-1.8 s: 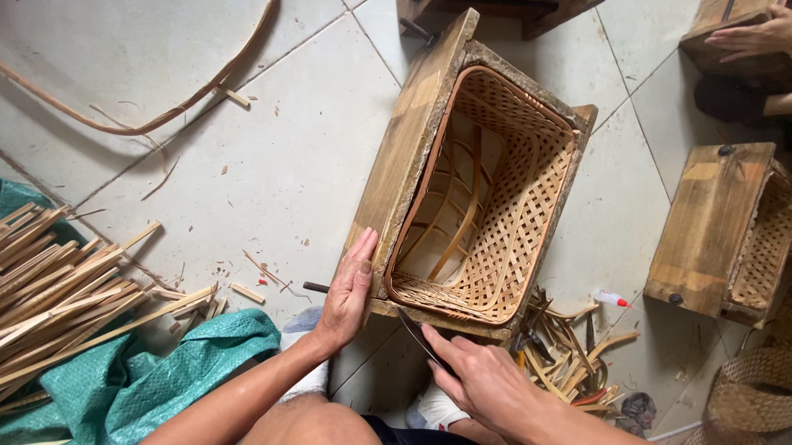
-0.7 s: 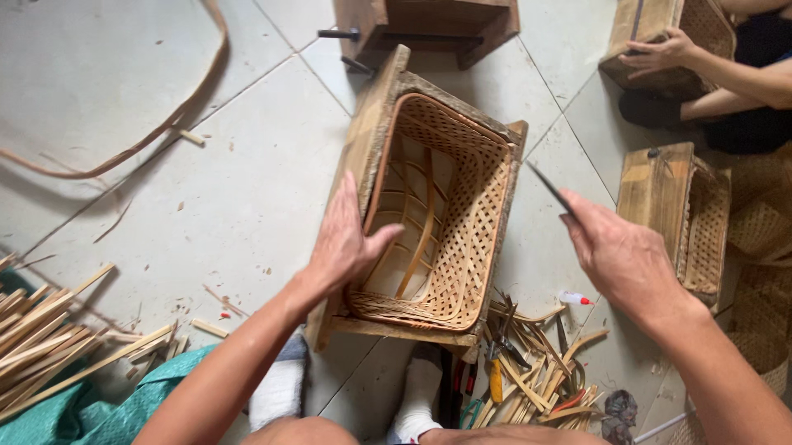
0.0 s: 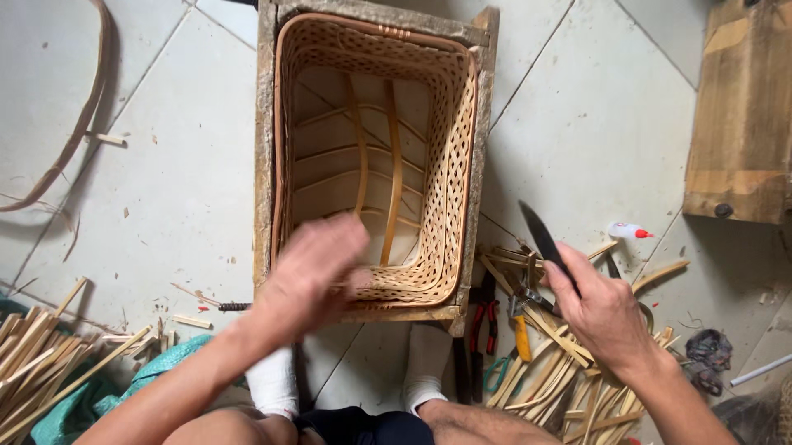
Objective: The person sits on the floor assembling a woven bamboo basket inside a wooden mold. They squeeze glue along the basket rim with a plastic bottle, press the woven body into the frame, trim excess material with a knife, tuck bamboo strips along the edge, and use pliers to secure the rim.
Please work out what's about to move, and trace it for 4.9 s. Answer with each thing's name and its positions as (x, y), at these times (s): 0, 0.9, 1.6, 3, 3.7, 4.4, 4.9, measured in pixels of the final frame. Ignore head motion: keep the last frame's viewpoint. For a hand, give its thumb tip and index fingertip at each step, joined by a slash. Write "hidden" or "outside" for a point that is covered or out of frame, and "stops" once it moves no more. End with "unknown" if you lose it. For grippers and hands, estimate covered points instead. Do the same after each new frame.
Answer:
black-bladed knife with wooden handle: (573, 284) (592, 97) (604, 26) (612, 13) (552, 146) (577, 193) (548, 282)
left hand: (365, 283)/(358, 235) (387, 316)/(384, 274) (440, 69)/outside (445, 64)/(407, 33) (474, 189)/(455, 159) (429, 172)/(426, 143) (306, 130)/(259, 93)
right hand: (546, 273)/(543, 243) (551, 83)/(555, 96) (517, 37)/(528, 43) (539, 41)/(545, 42) (506, 103)/(511, 127) (541, 133)/(546, 161) (537, 245)/(538, 224)

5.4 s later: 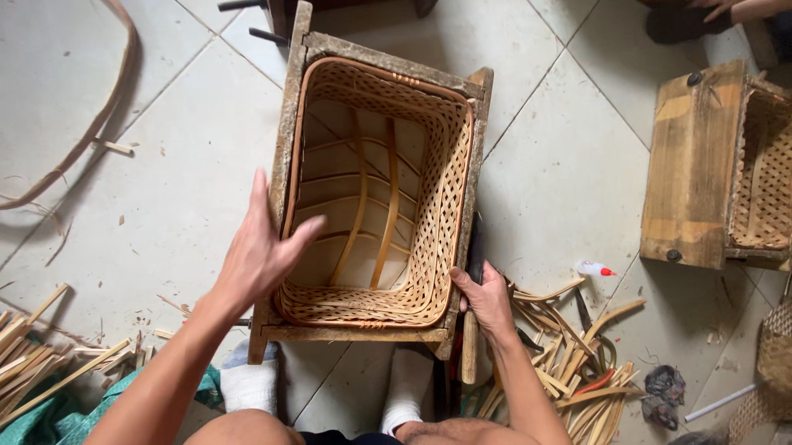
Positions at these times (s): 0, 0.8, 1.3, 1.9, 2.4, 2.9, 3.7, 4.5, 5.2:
black-bladed knife with wooden handle: (473, 297) (509, 318) (503, 314) stops
long pale bamboo strip: hidden hidden hidden hidden hidden hidden outside (236, 299) (358, 296)
left hand: (320, 223)/(252, 167) (342, 339)/(363, 308) (351, 338)/(363, 312) (355, 352)/(376, 307) (358, 343)/(379, 314) (90, 367)/(78, 348) (33, 324)/(28, 314) (248, 356)/(262, 337) outside
right hand: (455, 269)/(456, 271) (510, 295)/(535, 281) (373, 331)/(374, 311) (480, 247)/(489, 225) (442, 243)/(447, 236) (449, 254)/(460, 232) (465, 250)/(466, 231) (435, 223)/(422, 207) (721, 245)/(720, 229)

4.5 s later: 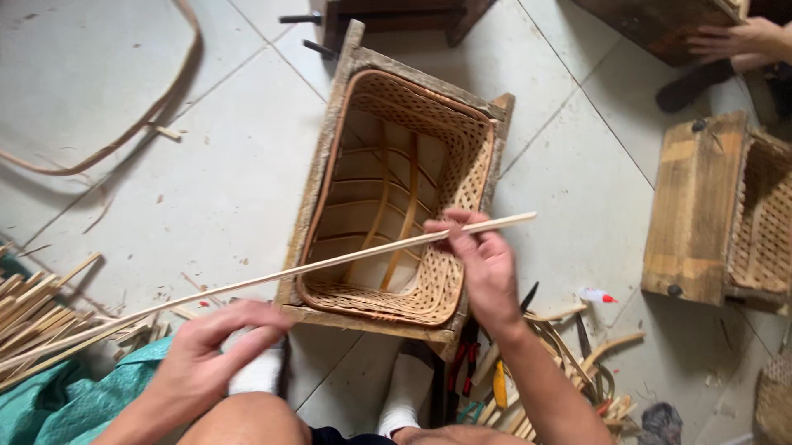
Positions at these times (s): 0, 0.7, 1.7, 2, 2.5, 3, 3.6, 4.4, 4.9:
long pale bamboo strip: (266, 278) (373, 293) outside outside (372, 443) (377, 308) (376, 314) (374, 352) (340, 356)
left hand: (268, 335)/(281, 320) outside (249, 163)/(271, 129) (284, 224)/(301, 211) (260, 304)/(240, 239) (331, 222)/(342, 173) (326, 230)/(335, 181) (389, 362)/(377, 338) (410, 378)/(409, 372)
right hand: (455, 227)/(443, 213) (720, 281)/(719, 266) (560, 160)/(503, 164) (527, 166)/(465, 196) (540, 323)/(556, 292) (479, 212)/(510, 184) (460, 220)/(478, 191) (442, 253)/(459, 226) (444, 258)/(459, 227)

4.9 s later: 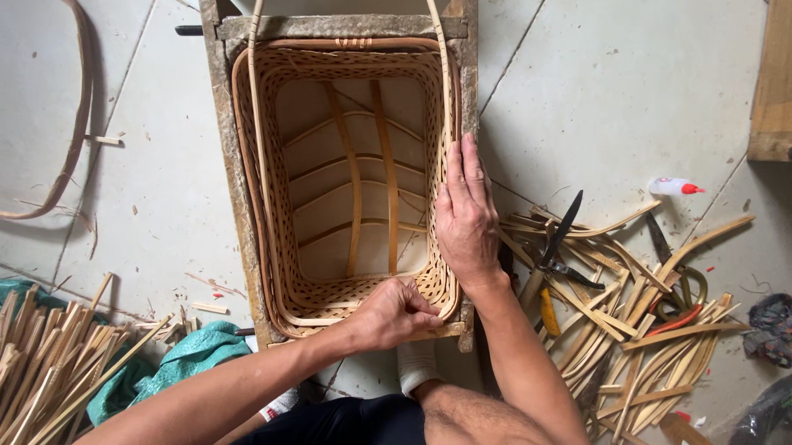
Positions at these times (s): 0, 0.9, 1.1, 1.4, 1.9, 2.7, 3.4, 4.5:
long pale bamboo strip: (346, 320) (361, 323) (362, 320) (366, 319) (362, 319) (367, 316) (349, 343) (368, 322)
left hand: (437, 324)/(437, 316) (336, 84)/(337, 80) (347, 89)/(354, 83) (363, 73)/(372, 58) (411, 71)/outside (429, 60)/(408, 11) (407, 70)/(388, 27) (420, 62)/(405, 21)
right hand: (445, 186)/(452, 143) (423, 197)/(462, 144) (431, 194)/(485, 142) (435, 168)/(491, 114) (451, 113)/(471, 85) (433, 131)/(496, 83) (439, 126)/(515, 73) (718, 185)/(765, 162)

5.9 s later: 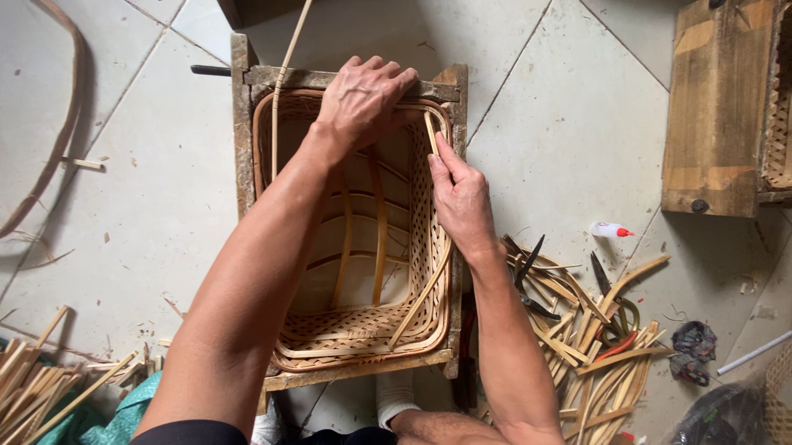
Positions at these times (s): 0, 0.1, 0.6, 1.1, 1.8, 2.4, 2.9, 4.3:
dark flat metal bar tool: (462, 377) (462, 377) (462, 377) (462, 377) (462, 377) (462, 377) (461, 372) (444, 381)
left hand: (419, 114)/(407, 75) (420, 113)/(407, 74) (402, 120)/(409, 62) (339, 332)/(299, 347) (344, 336)/(306, 349) (346, 381)/(329, 348) (316, 372)/(355, 339) (318, 361)/(328, 325)
right hand: (433, 155)/(439, 130) (430, 150)/(437, 123) (459, 284)/(455, 270) (434, 355)/(424, 333) (427, 353)/(437, 345) (445, 328)/(443, 319) (450, 338)/(455, 310) (454, 391)/(446, 363)

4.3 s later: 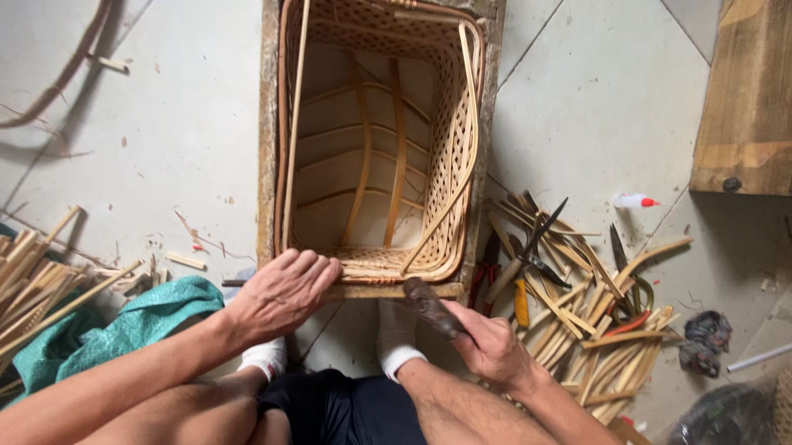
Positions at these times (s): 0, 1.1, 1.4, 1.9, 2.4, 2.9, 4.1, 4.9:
dark flat metal bar tool: (448, 323) (475, 326) (475, 326) hidden hidden hidden hidden hidden
left hand: (320, 293)/(334, 257) (324, 242)/(329, 201) (345, 111)/(281, 35) (288, 63)/outside (288, 83)/(298, 5) (294, 88)/(289, 14) (306, 33)/outside (303, 37)/outside
right hand: (457, 336)/(451, 308) (488, 315)/(503, 296) (476, 331)/(483, 314) (316, 302)/(316, 257) (318, 308)/(312, 272) outside (345, 3)/outside (428, 24)/outside

